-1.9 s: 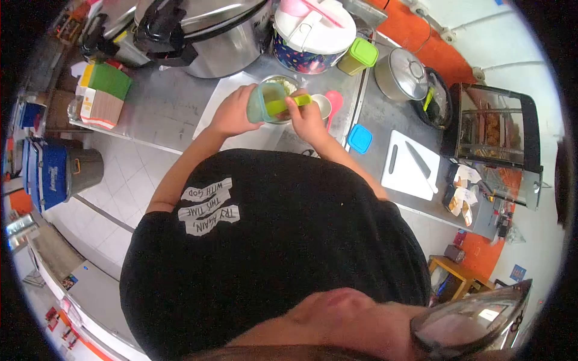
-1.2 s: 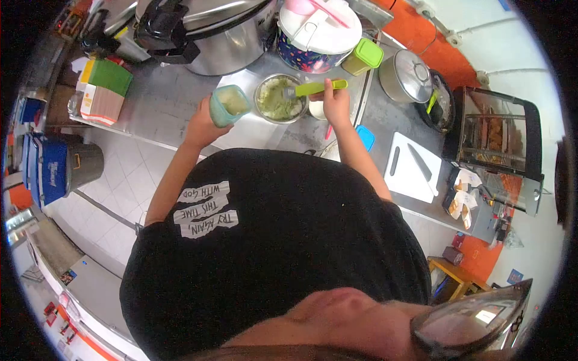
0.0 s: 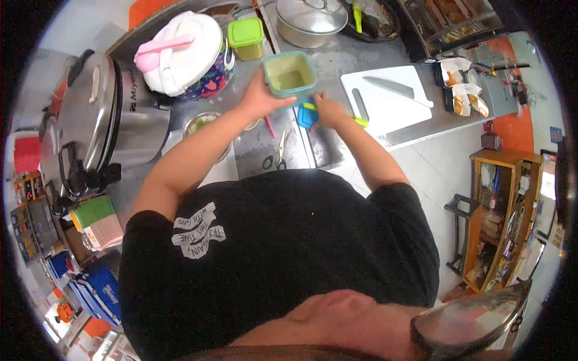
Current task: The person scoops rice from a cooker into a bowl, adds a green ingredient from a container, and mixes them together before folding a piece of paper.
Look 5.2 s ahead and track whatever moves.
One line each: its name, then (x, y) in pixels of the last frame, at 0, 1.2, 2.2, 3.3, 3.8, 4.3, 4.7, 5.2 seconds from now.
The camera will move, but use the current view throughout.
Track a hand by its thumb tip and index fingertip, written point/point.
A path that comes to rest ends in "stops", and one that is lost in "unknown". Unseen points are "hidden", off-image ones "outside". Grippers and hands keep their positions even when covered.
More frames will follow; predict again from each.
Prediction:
translucent teal container: (290, 77) (296, 75) (248, 62) stops
blue square lid: (308, 116) (297, 68) (244, 53) stops
lime green tongs: (336, 115) (326, 82) (361, 16) (347, 29) stops
steel bowl of rice: (207, 135) (207, 135) (207, 135) (207, 138) (221, 131) stops
pink rice paddle: (269, 124) (269, 124) (269, 124) (255, 105) (257, 104) (209, 149) (205, 155) (203, 147)
left hand: (294, 100)/(276, 64) (282, 60)/(284, 64) (235, 62)/(239, 74) (181, 145)/(174, 132) (197, 155)/(188, 139) (198, 156)/(194, 137) stops
right hand: (315, 127)/(316, 99) (314, 59)/(315, 64) (359, 20)/(359, 14) (263, 110)/(265, 97) (267, 116)/(271, 110) (216, 153)/(210, 150) (214, 160)/(218, 156) (212, 158)/(212, 147)

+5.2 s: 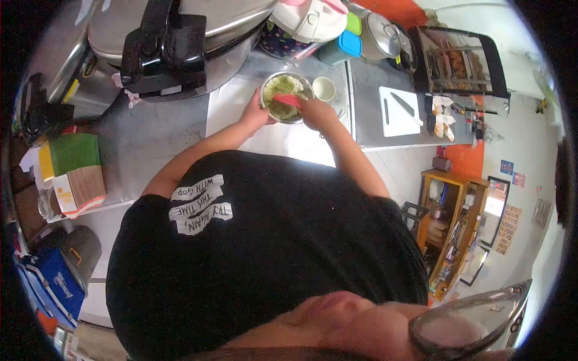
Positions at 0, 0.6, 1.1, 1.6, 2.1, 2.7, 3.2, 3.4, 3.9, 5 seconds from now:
pink rice paddle: (291, 100) (287, 109) (290, 88) (288, 106) (292, 101) (299, 92) (297, 105) (287, 114) (290, 85) (290, 104)
left hand: (274, 108)/(269, 85) (273, 111)/(272, 91) (270, 110)/(268, 88) (267, 108)/(266, 92) (271, 107)/(266, 88) (270, 107)/(268, 88) (269, 107)/(267, 87) (270, 108)/(267, 88) (266, 101)/(271, 82) (273, 81)/(285, 77)
right hand: (300, 113)/(296, 104) (298, 116)/(293, 112) (300, 91)/(295, 89) (303, 121)/(294, 105) (305, 110)/(300, 106) (311, 98)/(311, 98) (314, 112)/(305, 108) (303, 119)/(296, 115) (301, 88)/(292, 84) (308, 113)/(302, 107)

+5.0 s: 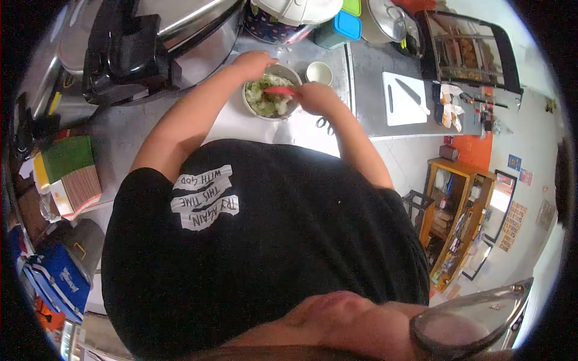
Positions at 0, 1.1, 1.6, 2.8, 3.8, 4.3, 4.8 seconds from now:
pink rice paddle: (284, 91) (295, 89) (272, 81) (266, 105) (278, 93) (274, 107) (280, 103)
left hand: (263, 68)/(276, 63) (244, 88)/(241, 70) (243, 78)/(252, 69) (253, 67)/(258, 63) (245, 77)/(257, 65) (250, 64)/(256, 62) (260, 109)/(254, 98)
right hand: (300, 101)/(294, 95) (304, 97)/(296, 90) (289, 83)/(281, 82) (282, 111)/(280, 108) (302, 103)/(286, 93) (289, 114)/(281, 106) (293, 106)/(284, 100)

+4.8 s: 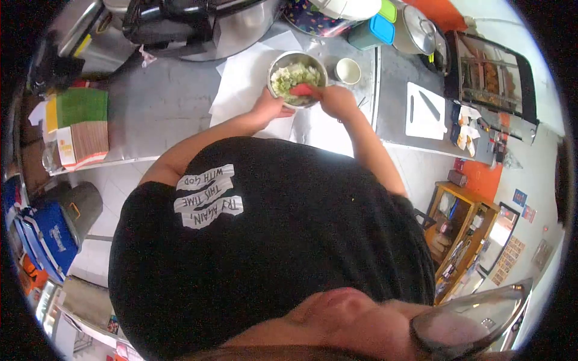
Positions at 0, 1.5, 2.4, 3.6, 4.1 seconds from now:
steel bowl of rice: (297, 79) (329, 117) (326, 116) (325, 113) (328, 110)
pink rice paddle: (306, 91) (333, 118) (337, 121) (336, 112) (346, 107)
left hand: (286, 93)/(281, 82) (316, 92)/(328, 85) (321, 90)/(336, 89) (310, 89)/(322, 84) (312, 77)/(321, 73)
right hand: (319, 96)/(311, 89) (341, 131)/(340, 127) (348, 137)/(343, 131) (356, 120)/(349, 116) (358, 119)/(352, 111)

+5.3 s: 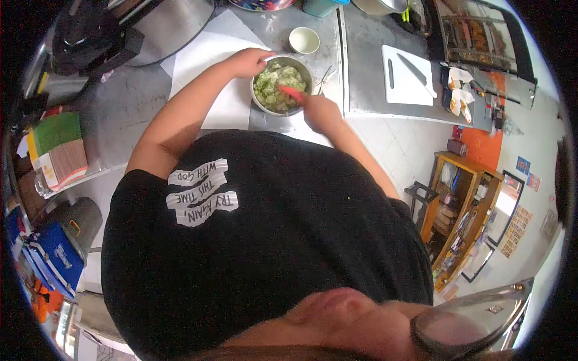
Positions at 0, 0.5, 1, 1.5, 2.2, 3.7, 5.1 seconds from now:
steel bowl of rice: (281, 85) (286, 83) (286, 83) (293, 86) (289, 88) stops
pink rice paddle: (294, 94) (284, 89) (292, 94) (297, 103) (301, 91) (286, 87) (287, 76)
left hand: (263, 64)/(276, 55) (263, 66)/(275, 53) (263, 70)/(272, 57) (270, 76)/(276, 65) (263, 80)/(269, 68) (260, 83)/(265, 69) (260, 72)/(273, 60)
right hand: (310, 105)/(290, 89) (297, 104)/(293, 98) (306, 106)/(299, 99) (297, 108)/(299, 117) (315, 105)/(311, 112) (304, 99)/(307, 99) (309, 80)/(298, 72)

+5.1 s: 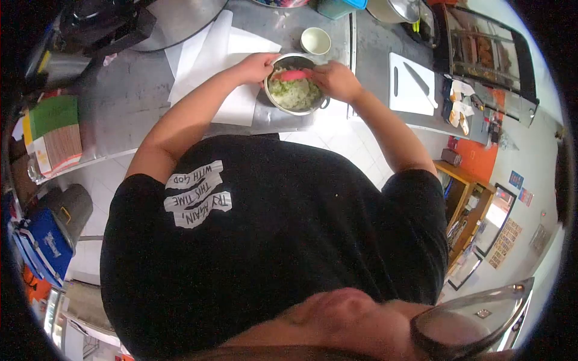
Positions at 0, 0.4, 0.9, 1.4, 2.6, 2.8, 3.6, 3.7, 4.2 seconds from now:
steel bowl of rice: (295, 84) (295, 84) (296, 84) (296, 81) (296, 77) (296, 76) (301, 77) (301, 76) (299, 72)
pink rice paddle: (297, 75) (316, 89) (301, 87) (295, 85) (295, 79) (317, 66) (308, 72) (316, 73) (306, 74)
left hand: (270, 68)/(284, 58) (271, 70)/(282, 56) (272, 69)/(283, 58) (270, 74)/(279, 59) (270, 81)/(268, 62) (271, 81)/(270, 63) (278, 85)/(276, 61) (279, 85)/(274, 61) (277, 83)/(272, 58)
right hand: (318, 82)/(309, 72) (338, 104)/(328, 90) (322, 96)/(317, 91) (309, 96)/(301, 88) (308, 94)/(306, 84) (323, 88)/(321, 78) (317, 85)/(314, 81) (323, 90)/(322, 88) (317, 90)/(315, 93)

